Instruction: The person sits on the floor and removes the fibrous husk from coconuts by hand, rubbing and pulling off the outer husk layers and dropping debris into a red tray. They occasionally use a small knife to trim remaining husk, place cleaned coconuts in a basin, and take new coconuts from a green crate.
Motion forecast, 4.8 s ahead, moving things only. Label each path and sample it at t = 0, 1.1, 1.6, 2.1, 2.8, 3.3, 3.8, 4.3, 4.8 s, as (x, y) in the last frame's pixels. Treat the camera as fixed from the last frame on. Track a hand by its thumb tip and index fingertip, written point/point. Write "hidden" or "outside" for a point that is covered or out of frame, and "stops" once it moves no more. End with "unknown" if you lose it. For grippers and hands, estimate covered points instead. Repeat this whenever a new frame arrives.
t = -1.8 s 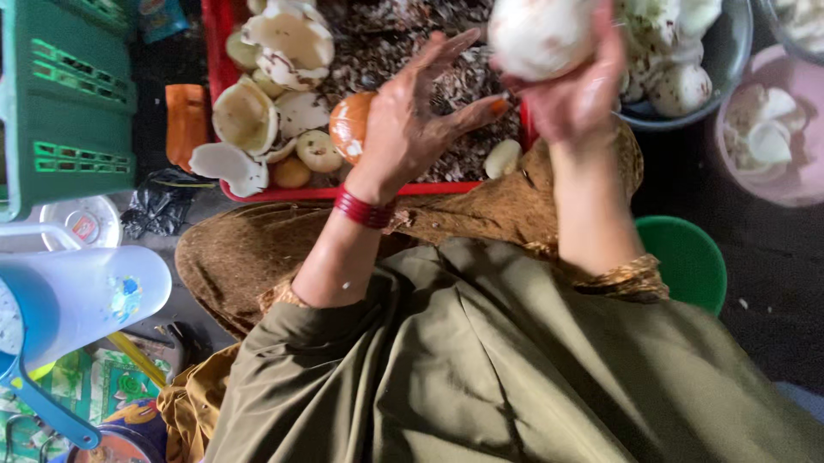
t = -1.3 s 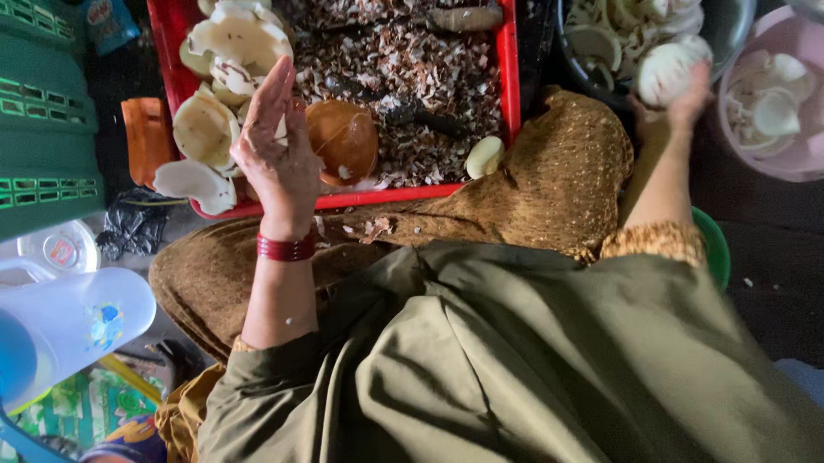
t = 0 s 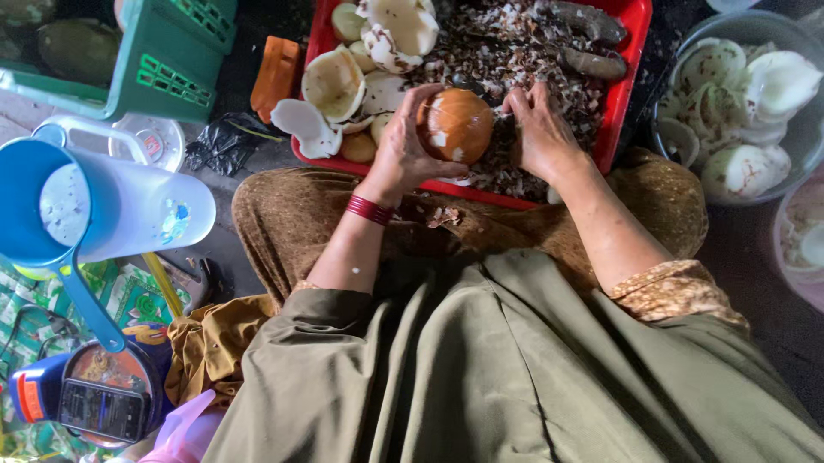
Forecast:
small dark-handled peeling knife: (500, 111) hidden (413, 121) (474, 79) (412, 121) (471, 71) (468, 78) (446, 97) hidden
left hand: (469, 167)/(442, 80) (479, 157)/(450, 99) (470, 145)/(444, 94) (470, 150)/(452, 93) (469, 145)/(447, 88) (476, 166)/(453, 95) (477, 155)/(447, 94) (477, 160)/(454, 94) (472, 162)/(450, 92)
right hand: (545, 134)/(518, 98) (475, 109)/(464, 99) (459, 120)/(465, 92) (472, 104)/(464, 103) (460, 111)/(469, 94) (470, 100)/(464, 98) (473, 94)/(475, 83) (461, 99)/(472, 77) (474, 115)/(480, 96)

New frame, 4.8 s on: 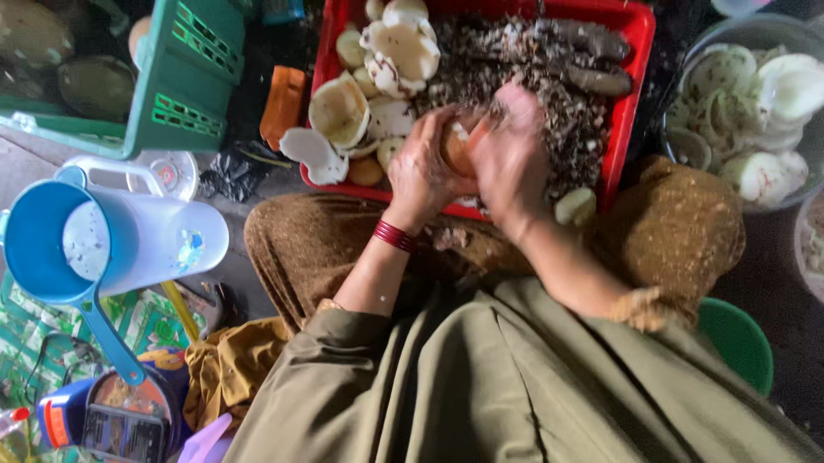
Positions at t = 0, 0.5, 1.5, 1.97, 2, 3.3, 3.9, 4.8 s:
left hand: (482, 176)/(458, 108) (484, 168)/(456, 109) (486, 171)/(461, 108) (485, 172)/(459, 100) (487, 173)/(456, 99) (479, 152)/(460, 109) (485, 175)/(460, 110) (480, 174)/(467, 106)
right hand: (483, 130)/(488, 111) (472, 125)/(482, 105) (479, 102)/(474, 120) (483, 111)/(482, 97) (484, 113)/(488, 96) (477, 107)/(473, 102) (480, 105)/(467, 107) (462, 123)/(466, 109)

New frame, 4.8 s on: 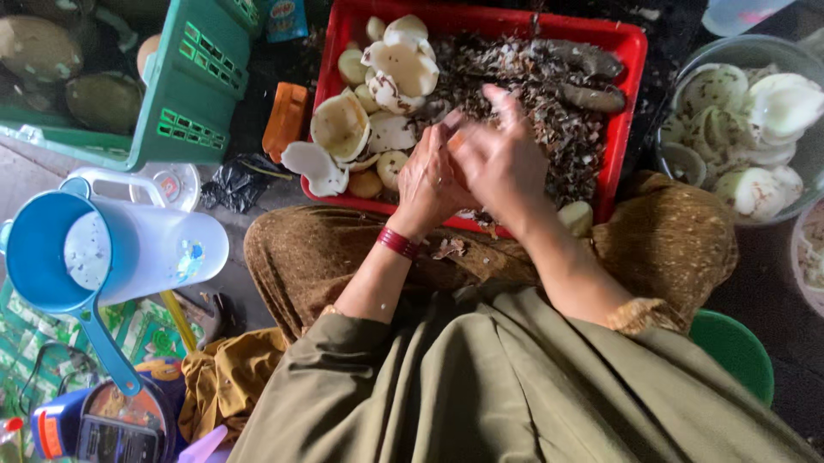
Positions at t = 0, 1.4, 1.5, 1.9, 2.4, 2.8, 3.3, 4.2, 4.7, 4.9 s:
small dark-handled peeling knife: hidden hidden hidden hidden (474, 101) (469, 108) (493, 96) hidden hidden (449, 150)
left hand: (477, 189)/(464, 123) (482, 164)/(453, 112) (475, 167)/(469, 122) (484, 166)/(465, 116) (484, 180)/(460, 122) (487, 180)/(461, 120) (488, 188)/(463, 120) (484, 179)/(454, 116) (488, 194)/(464, 116) (476, 163)/(459, 116)
right hand: (459, 139)/(463, 126) (476, 126)/(475, 115) (474, 120)/(466, 122) (493, 121)/(488, 114) (471, 121)/(461, 118) (468, 119)/(462, 111) (497, 112)/(478, 111) (490, 117)/(487, 119) (491, 123)/(478, 124) (482, 142)/(481, 136)

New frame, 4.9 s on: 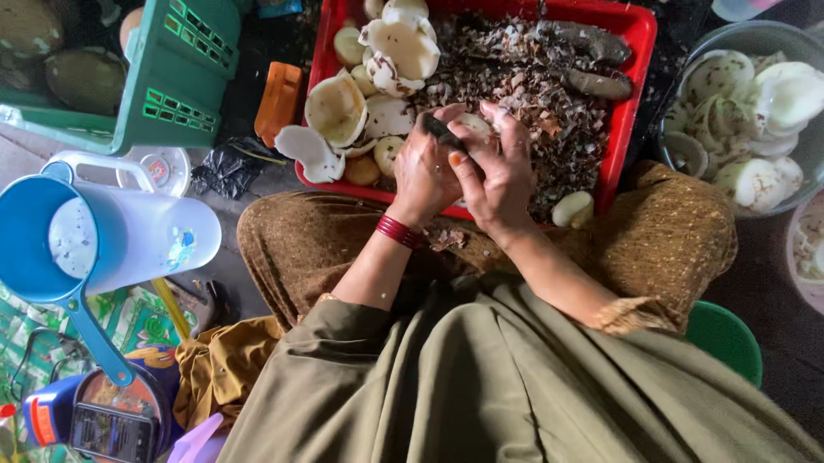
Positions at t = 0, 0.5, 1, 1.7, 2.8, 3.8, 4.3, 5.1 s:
small dark-handled peeling knife: (447, 136) (498, 90) hidden hidden hidden hidden (419, 134) hidden
left hand: (474, 151)/(458, 101) (473, 160)/(457, 107) (477, 180)/(442, 102) (480, 154)/(459, 103) (476, 173)/(458, 107) (482, 173)/(450, 96) (477, 155)/(456, 101) (480, 165)/(453, 95)
right hand: (481, 129)/(481, 123) (489, 116)/(484, 105) (501, 112)/(484, 108) (484, 117)/(497, 98) (472, 110)/(459, 113) (494, 102)/(483, 103) (452, 138)/(459, 119) (486, 109)/(480, 107)

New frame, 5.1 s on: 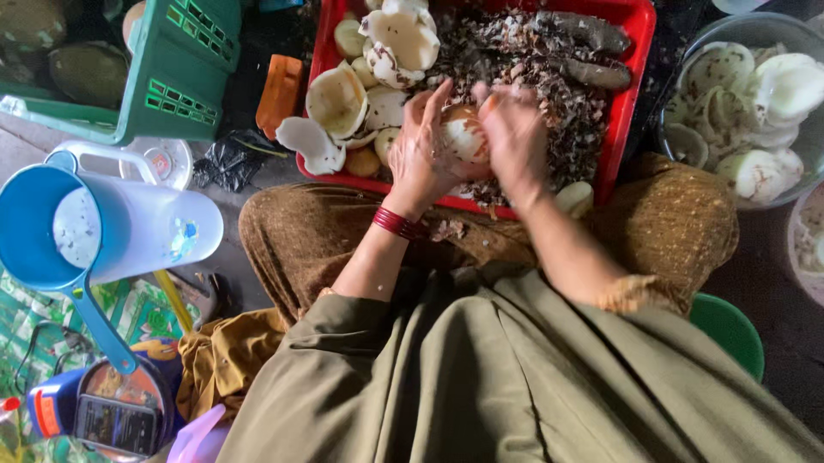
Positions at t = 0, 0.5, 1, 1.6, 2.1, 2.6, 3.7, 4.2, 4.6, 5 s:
small dark-handled peeling knife: hidden hidden hidden (474, 78) (425, 115) (461, 76) hidden hidden hidden hidden
left hand: (480, 159)/(452, 89) (481, 152)/(459, 106) (476, 165)/(464, 99) (485, 168)/(458, 99) (477, 139)/(455, 93) (477, 155)/(467, 94) (481, 168)/(463, 98) (479, 157)/(456, 94) (483, 163)/(457, 101) (482, 168)/(465, 92)
right hand: (486, 103)/(479, 102) (470, 117)/(470, 107) (472, 109)/(464, 106) (480, 106)/(473, 107) (466, 115)/(465, 103) (473, 95)/(469, 101) (484, 97)/(470, 95) (472, 101)/(473, 105) (471, 104)/(466, 87) (483, 98)/(471, 102)

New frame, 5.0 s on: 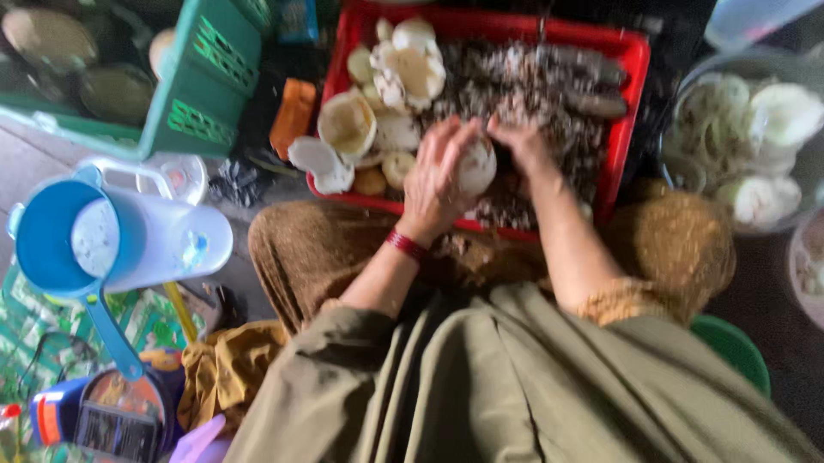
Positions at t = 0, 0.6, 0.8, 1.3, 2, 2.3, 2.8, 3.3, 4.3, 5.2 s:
brown-skinned coconut with white patches: (471, 165) (464, 158) (472, 155) (464, 150) (469, 154) (464, 150) (470, 153) (471, 154) (466, 153) (467, 147)
small dark-handled peeling knife: hidden hidden hidden (472, 133) (495, 111) (466, 136) (485, 100) (500, 100) hidden (428, 158)
left hand: (484, 193)/(468, 124) (490, 182)/(464, 125) (478, 179)/(470, 113) (484, 172)/(464, 117) (478, 184)/(461, 116) (485, 171)/(461, 118) (480, 170)/(452, 125) (489, 185)/(458, 121) (484, 177)/(455, 121) (470, 157)/(452, 113)
right hand: (486, 127)/(475, 130) (478, 142)/(485, 137) (484, 136)/(482, 129) (480, 140)/(478, 125) (491, 126)/(475, 124) (474, 140)/(477, 127) (484, 132)/(472, 128) (502, 125)/(489, 120) (481, 144)/(497, 117) (455, 163)/(463, 142)

